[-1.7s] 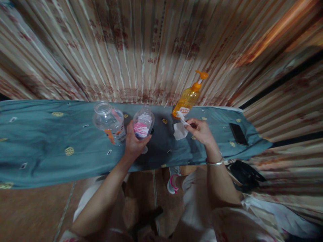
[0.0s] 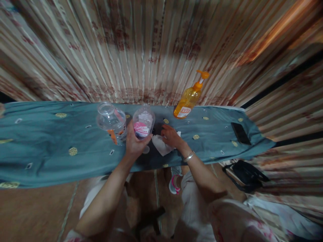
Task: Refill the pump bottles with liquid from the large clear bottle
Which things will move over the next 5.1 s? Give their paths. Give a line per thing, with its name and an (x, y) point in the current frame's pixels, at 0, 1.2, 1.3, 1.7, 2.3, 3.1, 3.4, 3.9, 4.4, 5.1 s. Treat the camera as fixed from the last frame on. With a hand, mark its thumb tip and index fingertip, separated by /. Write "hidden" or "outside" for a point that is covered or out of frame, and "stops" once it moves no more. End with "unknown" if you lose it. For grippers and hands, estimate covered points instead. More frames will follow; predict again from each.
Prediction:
small clear bottle with pink label: (143, 123) (176, 121) (178, 121) (175, 124) (173, 126) (171, 126) (171, 125) (171, 125) stops
large clear bottle with orange handle: (113, 124) (113, 124) (113, 124) (113, 124) (115, 123) (128, 131) (133, 132) (132, 133) (136, 134) (120, 123)
left hand: (150, 134)/(136, 120) (156, 143)/(146, 126) (149, 144)/(143, 132) (114, 145)/(110, 148) (130, 138)/(114, 129) (128, 148)/(115, 132) (130, 150)/(119, 135) (130, 153)/(120, 136) (132, 151)/(120, 139) (121, 147)/(111, 136)

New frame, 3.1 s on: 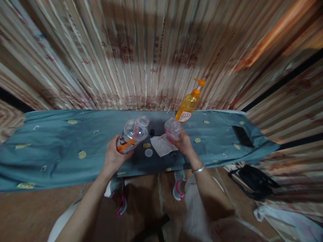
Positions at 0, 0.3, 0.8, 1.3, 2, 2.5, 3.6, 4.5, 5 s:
large clear bottle with orange handle: (133, 135) (137, 136) (136, 137) (139, 137) (126, 128) (116, 120) (130, 128) (132, 131) (131, 133)
left hand: (132, 151)/(121, 136) (135, 153)/(124, 139) (134, 156)/(125, 140) (136, 154)/(125, 143) (126, 150)/(118, 139) (102, 139)/(108, 132) (107, 137)/(113, 134) (108, 133)/(112, 132) (107, 134)/(110, 132)
right hand: (168, 138)/(174, 127) (167, 138)/(173, 128) (168, 138)/(173, 129) (167, 138)/(174, 129) (168, 137)/(175, 130) (167, 139)/(175, 134) (169, 141)/(175, 136) (171, 139)/(177, 131) (172, 139)/(177, 130)

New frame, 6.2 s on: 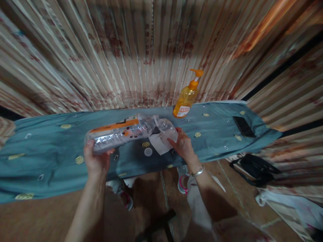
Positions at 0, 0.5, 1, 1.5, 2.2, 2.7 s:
large clear bottle with orange handle: (120, 134) (122, 131) (123, 127) (120, 128) (118, 126) (115, 127)
left hand: (94, 139)/(98, 137) (95, 134)/(99, 129) (97, 128)/(101, 125) (94, 129)/(99, 127) (92, 129)/(97, 123) (89, 130)/(96, 123)

